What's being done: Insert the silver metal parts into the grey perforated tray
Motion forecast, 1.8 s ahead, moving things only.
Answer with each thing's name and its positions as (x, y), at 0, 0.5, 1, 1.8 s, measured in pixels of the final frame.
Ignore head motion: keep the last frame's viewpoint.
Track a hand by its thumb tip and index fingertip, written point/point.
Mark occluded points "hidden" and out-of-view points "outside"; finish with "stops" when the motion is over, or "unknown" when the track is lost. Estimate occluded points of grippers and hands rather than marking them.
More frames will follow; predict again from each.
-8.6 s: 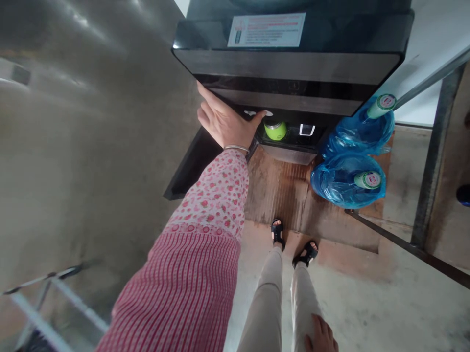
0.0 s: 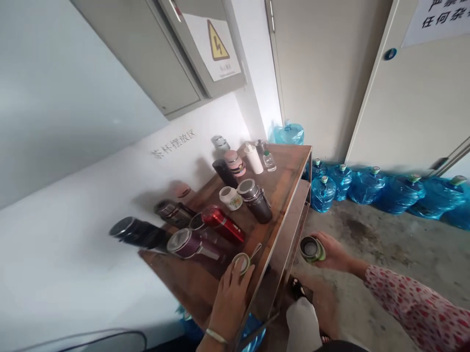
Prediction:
green cup body: (312, 248) (296, 206) (269, 203) (266, 211)
green and white cup lid with strap: (242, 264) (263, 242) (288, 217) (257, 209)
right hand: (317, 265)/(309, 241) (298, 216)/(294, 198) (276, 211)/(266, 198) (271, 219)/(259, 207)

